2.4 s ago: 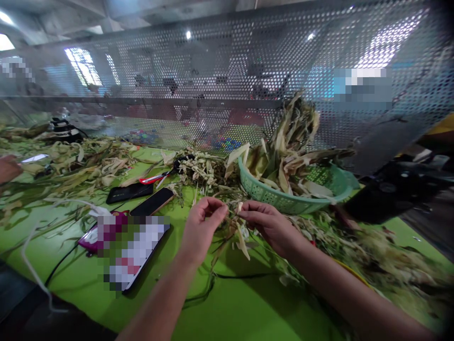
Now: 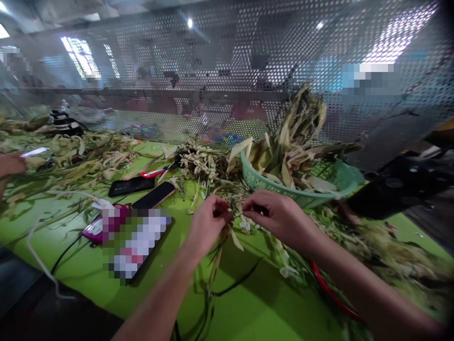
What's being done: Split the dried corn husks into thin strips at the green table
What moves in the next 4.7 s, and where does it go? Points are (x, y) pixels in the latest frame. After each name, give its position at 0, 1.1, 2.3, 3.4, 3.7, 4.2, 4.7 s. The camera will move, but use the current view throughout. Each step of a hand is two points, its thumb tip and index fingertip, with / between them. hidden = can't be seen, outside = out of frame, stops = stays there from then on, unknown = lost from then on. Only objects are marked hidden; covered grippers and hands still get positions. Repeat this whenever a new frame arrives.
left hand: (233, 214)/(229, 209) (238, 216)/(234, 215) (233, 218)/(234, 211) (229, 212)/(239, 212) (231, 211)/(237, 210) (227, 207)/(224, 206) (227, 207)/(223, 206)
right hand: (246, 212)/(244, 214) (244, 213)/(240, 212) (242, 217)/(237, 215) (239, 215)/(235, 214) (239, 214)/(237, 214) (252, 215)/(248, 216) (242, 209)/(243, 212)

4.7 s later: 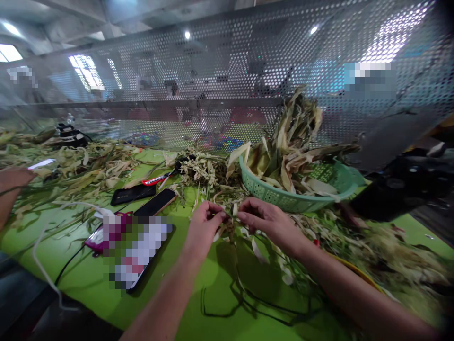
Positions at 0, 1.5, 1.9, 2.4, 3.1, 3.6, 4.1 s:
left hand: (226, 213)/(222, 212) (230, 213)/(226, 214) (233, 219)/(226, 217) (238, 228)/(235, 224) (233, 214)/(230, 216) stops
right hand: (240, 215)/(241, 218) (238, 212)/(245, 221) (234, 214)/(241, 224) (235, 213)/(243, 223) (245, 212)/(243, 208) (238, 220)/(236, 221) (240, 221)/(240, 225)

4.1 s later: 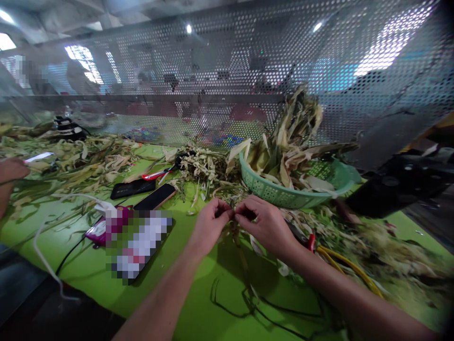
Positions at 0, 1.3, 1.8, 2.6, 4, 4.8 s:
knotted bunch of corn husk strips: (233, 224) (234, 223) (236, 221) (231, 216) (235, 214) (236, 216)
left hand: (234, 211)/(231, 212) (235, 214)/(235, 215) (237, 215)/(234, 213) (224, 200)/(220, 203) (235, 211)/(230, 209) (233, 215)/(232, 218)
right hand: (240, 215)/(240, 218) (239, 210)/(239, 213) (238, 210)/(240, 214) (243, 208)/(253, 213) (237, 210)/(239, 214) (237, 212)/(240, 216)

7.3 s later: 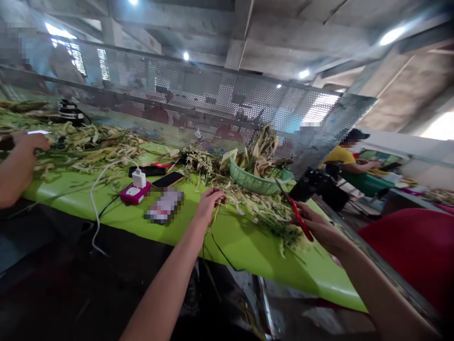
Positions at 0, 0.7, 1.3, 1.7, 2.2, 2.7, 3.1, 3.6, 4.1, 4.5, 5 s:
knotted bunch of corn husk strips: (216, 203) (217, 205) (217, 206) (216, 206) (219, 208) (219, 206) (221, 205) (227, 207) (234, 203) (236, 201) (239, 209)
scissors with red and yellow handles: (295, 210) (268, 207) (261, 208) (258, 208) (254, 209) (250, 210) (270, 205) (273, 214) (283, 226) stops
left hand: (225, 191)/(223, 192) (226, 192)/(225, 193) (225, 193)/(225, 194) (225, 193)/(225, 194) (228, 196)/(228, 197) (229, 196)/(227, 197) (229, 195)/(227, 196) (232, 197)/(228, 196) (240, 202)/(235, 200) (237, 205)/(236, 201) (243, 205)/(242, 204)
right hand: (293, 212)/(288, 201) (263, 211)/(268, 199) (260, 213)/(262, 198) (259, 213)/(260, 199) (254, 213)/(256, 199) (250, 214)/(252, 202) (261, 208)/(264, 200) (274, 212)/(272, 208) (241, 197)/(241, 203) (240, 197)/(243, 203) (246, 202)/(246, 206)

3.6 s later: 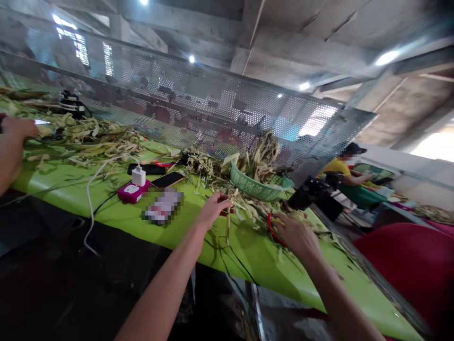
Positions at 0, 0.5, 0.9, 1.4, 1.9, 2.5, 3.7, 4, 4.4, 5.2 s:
knotted bunch of corn husk strips: (228, 212) (236, 208) (237, 206) (240, 215) (231, 205) (231, 203) (237, 209) (239, 208) (234, 207) (231, 204)
scissors with red and yellow handles: (273, 222) (285, 235) (285, 235) (285, 235) (272, 225) (282, 221) (298, 234) (298, 234) (279, 231) (289, 220)
left hand: (234, 201)/(230, 200) (242, 208)/(236, 204) (239, 210)/(238, 206) (245, 211)/(244, 209) (239, 207)/(239, 202) (238, 203)/(237, 201) (242, 207)/(241, 208) (243, 208)/(240, 207) (239, 204)/(238, 203) (237, 202)/(234, 200)
right hand: (275, 219)/(272, 215) (243, 202)/(242, 208) (242, 202)/(244, 209) (248, 207)/(247, 212) (280, 229)/(275, 224) (282, 223)/(278, 216) (244, 203)/(244, 204) (245, 203)/(245, 204) (272, 216)/(269, 214) (285, 220)/(284, 212)

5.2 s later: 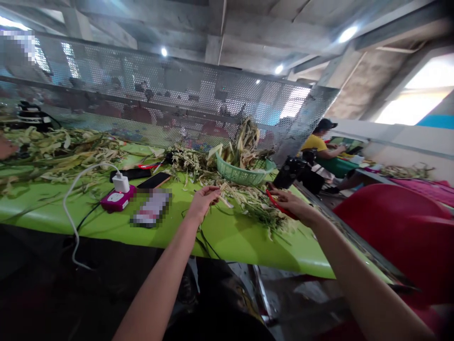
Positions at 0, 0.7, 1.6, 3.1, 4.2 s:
knotted bunch of corn husk strips: (217, 195) (214, 196) (214, 199) (227, 202) (226, 201)
scissors with red and yellow handles: (274, 200) (249, 207) (248, 207) (244, 193) (242, 191)
left hand: (222, 192)/(220, 191) (220, 191)/(218, 189) (222, 192)/(220, 191) (227, 202)/(228, 199) (226, 202)/(226, 200)
right hand: (270, 201)/(268, 194) (245, 215)/(238, 200) (242, 213)/(237, 203) (234, 197)/(236, 188) (232, 196)/(235, 186)

